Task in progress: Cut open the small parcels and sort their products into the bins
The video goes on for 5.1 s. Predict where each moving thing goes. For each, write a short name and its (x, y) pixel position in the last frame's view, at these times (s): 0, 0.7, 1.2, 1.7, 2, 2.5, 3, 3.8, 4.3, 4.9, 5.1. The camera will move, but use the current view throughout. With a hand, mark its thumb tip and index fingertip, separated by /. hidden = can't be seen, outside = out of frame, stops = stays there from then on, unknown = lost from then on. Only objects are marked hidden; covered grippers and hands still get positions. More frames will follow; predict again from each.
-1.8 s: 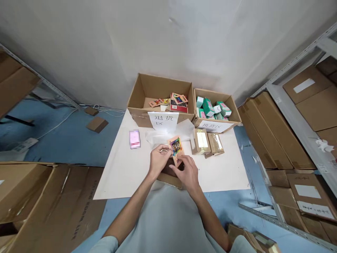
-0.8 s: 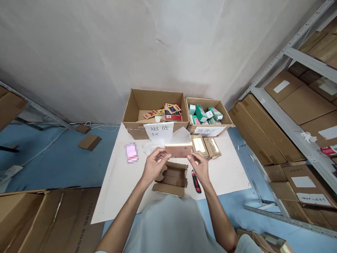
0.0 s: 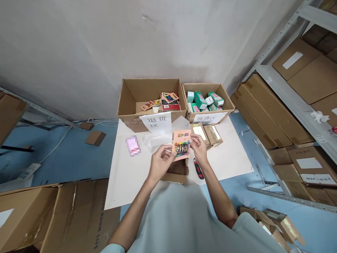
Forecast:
peach crayon pack: (181, 145) (189, 147) (169, 145) (171, 147) (170, 109) (165, 114) (165, 114) hidden hidden hidden hidden
white foam wrapping sheet: (159, 139) (159, 139) (159, 139) (159, 139) (159, 139) (170, 140) (171, 145) (176, 142) (178, 156) (178, 163) (175, 160)
left hand: (177, 152)/(174, 148) (188, 155)/(189, 152) (174, 147)/(175, 143) (166, 147)/(166, 145) (159, 117)/(159, 113) (161, 145)/(159, 138) (158, 146)/(160, 145) (173, 143)/(167, 142) (174, 157)/(173, 154) (172, 166)/(177, 162) (170, 165)/(172, 158)
right hand: (188, 139)/(190, 137) (193, 141)/(192, 139) (168, 153)/(169, 139) (173, 147)/(173, 148) (172, 115)/(173, 112) (179, 139)/(182, 130) (181, 146)/(180, 146) (183, 149)/(186, 137) (179, 166)/(187, 142) (178, 172)/(172, 163) (175, 165)/(172, 164)

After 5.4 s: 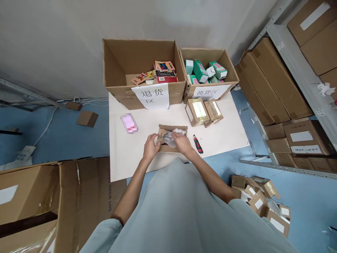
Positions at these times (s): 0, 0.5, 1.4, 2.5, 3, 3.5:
open small cardboard box: (172, 139) (172, 139) (207, 163) (226, 160) stops
white foam wrapping sheet: (173, 138) (174, 137) (208, 162) (226, 160) stops
left hand: (159, 140)/(159, 134) (163, 139)/(162, 139) (211, 163)/(210, 156) (229, 161)/(223, 157) (204, 146)/(200, 145) (183, 137)/(181, 135)
right hand: (176, 140)/(170, 135) (184, 138)/(183, 137) (233, 179)/(230, 174) (243, 167)/(237, 166) (218, 143)/(215, 143) (204, 128)/(203, 128)

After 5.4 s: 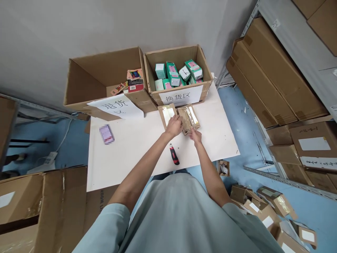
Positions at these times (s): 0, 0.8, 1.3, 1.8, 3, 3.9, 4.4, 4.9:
flat taped cardboard parcel: (189, 119) (199, 132) (150, 152) (138, 157) (138, 152) (143, 158) (140, 158) (141, 155)
left hand: (182, 125)/(183, 118) (186, 130)/(186, 125) (135, 159)/(135, 156) (126, 170)/(121, 170) (123, 150)/(126, 145) (133, 168)/(134, 161) (130, 164)/(130, 163) (128, 161)/(129, 160)
right hand: (190, 125)/(190, 132) (208, 144)/(207, 144) (163, 154)/(162, 156) (149, 163)/(148, 166) (140, 145)/(146, 142) (154, 160)/(159, 159) (152, 158)/(150, 157) (172, 130)/(180, 119)

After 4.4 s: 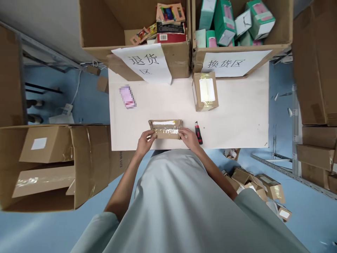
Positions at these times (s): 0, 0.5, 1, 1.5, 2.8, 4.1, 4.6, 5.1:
flat taped cardboard parcel: (166, 129) (166, 126) (171, 129) (171, 129) (172, 128) (174, 131) stops
red and black utility knife: (199, 133) (199, 133) (198, 132) (197, 126) (171, 129) (198, 132) (187, 133) (188, 133)
left hand: (156, 133)/(155, 132) (154, 130)/(153, 129) (159, 130)/(156, 130) (158, 132)/(159, 130) (156, 132)/(161, 128) (159, 134)/(162, 131) stops
right hand: (180, 132)/(177, 131) (203, 105)/(216, 94) (196, 128)/(203, 123) (195, 125)/(196, 123) (168, 129)/(169, 129) (200, 133)/(201, 131) (190, 137)/(189, 134) (190, 138)/(189, 137)

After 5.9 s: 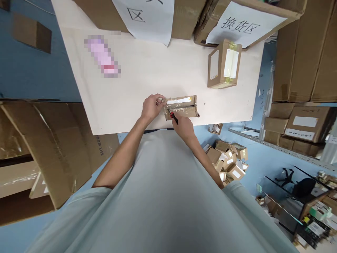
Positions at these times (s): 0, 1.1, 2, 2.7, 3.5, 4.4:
flat taped cardboard parcel: (181, 108) (180, 109) (175, 108) (177, 106) (180, 98) (180, 101)
red and black utility knife: (174, 117) (203, 110) (221, 119) (221, 119) (221, 119) hidden
left hand: (164, 104)/(165, 100) (163, 106)/(165, 101) (163, 114)/(157, 107) (164, 114)/(158, 105) (176, 113)/(178, 116) (174, 108)/(175, 105)
right hand: (173, 118)/(172, 115) (200, 110)/(200, 106) (187, 102)/(181, 100) (188, 91)/(185, 92) (190, 81)/(188, 81) (185, 106)/(184, 92)

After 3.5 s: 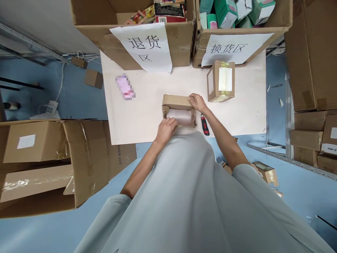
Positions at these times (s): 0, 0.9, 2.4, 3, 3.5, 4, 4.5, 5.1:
left hand: (175, 126)/(177, 128) (174, 121)/(176, 119) (173, 117)/(179, 116) (169, 114)/(175, 113) (167, 116)/(173, 115) (169, 116)/(175, 114) (167, 122)/(173, 121) (170, 117)/(175, 116)
right hand: (189, 97)/(188, 98) (181, 119)/(181, 107) (182, 127)/(188, 104) (181, 126)/(183, 112) (192, 120)/(193, 115) (197, 118)/(196, 114) (190, 117)/(192, 117) (172, 123)/(176, 109)

